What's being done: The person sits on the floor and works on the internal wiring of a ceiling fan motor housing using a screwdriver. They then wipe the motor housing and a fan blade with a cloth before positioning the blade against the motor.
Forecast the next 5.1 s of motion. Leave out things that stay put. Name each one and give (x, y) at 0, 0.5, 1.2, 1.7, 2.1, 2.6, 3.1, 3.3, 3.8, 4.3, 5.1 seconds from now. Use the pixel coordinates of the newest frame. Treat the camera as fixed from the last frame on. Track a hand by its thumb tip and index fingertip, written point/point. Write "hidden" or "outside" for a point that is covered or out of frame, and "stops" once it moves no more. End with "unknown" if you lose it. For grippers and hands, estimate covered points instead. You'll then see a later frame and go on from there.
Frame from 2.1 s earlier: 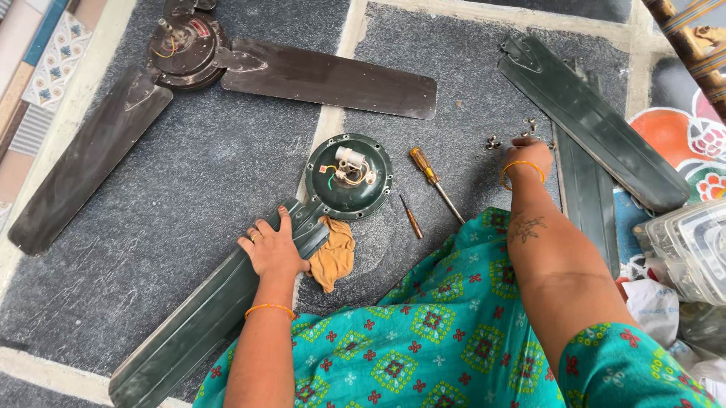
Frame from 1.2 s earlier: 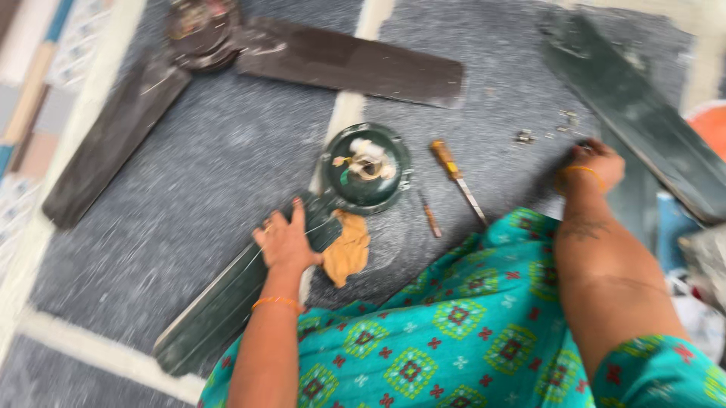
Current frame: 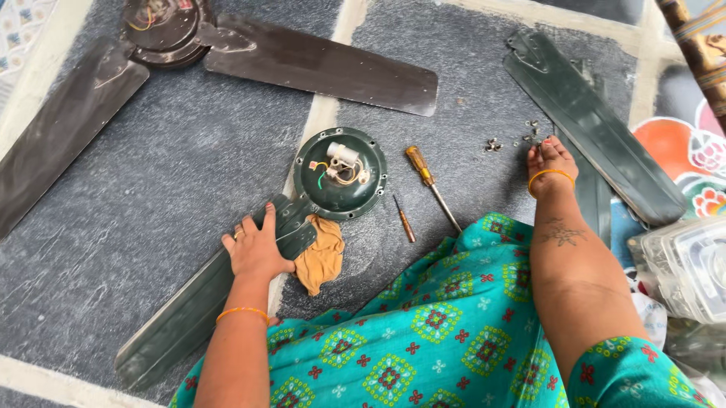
small metal screw: hidden hidden hidden hidden hidden hidden (419, 173) (401, 181) (357, 199) (316, 216) (311, 209)
left hand: (293, 272)/(268, 203) (293, 273)/(268, 204) (291, 274)/(264, 206) (285, 278)/(260, 208) (283, 280)/(259, 209) (282, 284)/(265, 205) (297, 270)/(253, 199) (303, 275)/(260, 205) (301, 265)/(275, 217) (313, 229)/(313, 213) (308, 211)/(309, 217)
right hand: (547, 141)/(552, 136) (533, 149)/(536, 149) (513, 154)/(516, 152) (518, 155)/(519, 154) (519, 156)/(519, 156) (523, 115)/(524, 119) (431, 165)/(432, 166) (413, 180)/(410, 179) (365, 177)/(363, 176) (326, 211)/(323, 209) (315, 218)/(315, 207)

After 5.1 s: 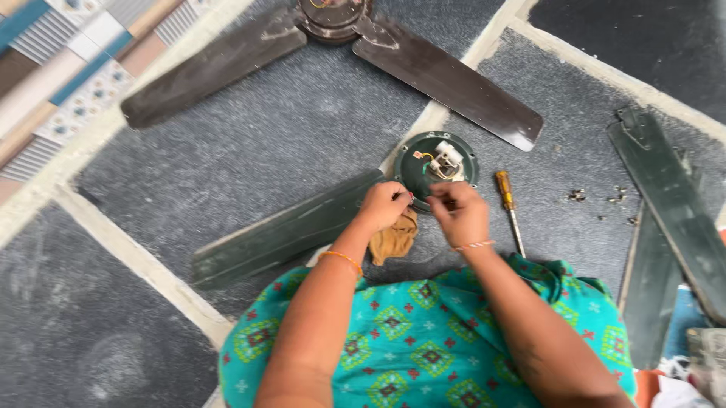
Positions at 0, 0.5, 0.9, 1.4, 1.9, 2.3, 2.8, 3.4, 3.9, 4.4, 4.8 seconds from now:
small metal screw: (411, 197) (402, 196) (396, 195) (397, 196) (399, 197) (400, 198) (405, 200) hidden hidden hidden hidden
left hand: (409, 198)/(405, 204) (396, 197)/(392, 198) (395, 193)/(391, 196) (398, 194)/(394, 192) (404, 193)/(397, 194) (400, 200)/(399, 194) (403, 203)/(403, 197) (401, 203)/(386, 172) (402, 203)/(384, 172) (402, 203)/(386, 179) (398, 201)/(386, 178)
right hand: (428, 201)/(431, 191) (467, 357)/(469, 358) (529, 259)/(542, 255) (439, 203)/(444, 201) (442, 199)/(446, 197) (446, 199)/(448, 198) (445, 201)/(449, 200) (447, 201)/(450, 200) (441, 208)/(445, 204) (426, 197)/(426, 188) (418, 198)/(418, 192)

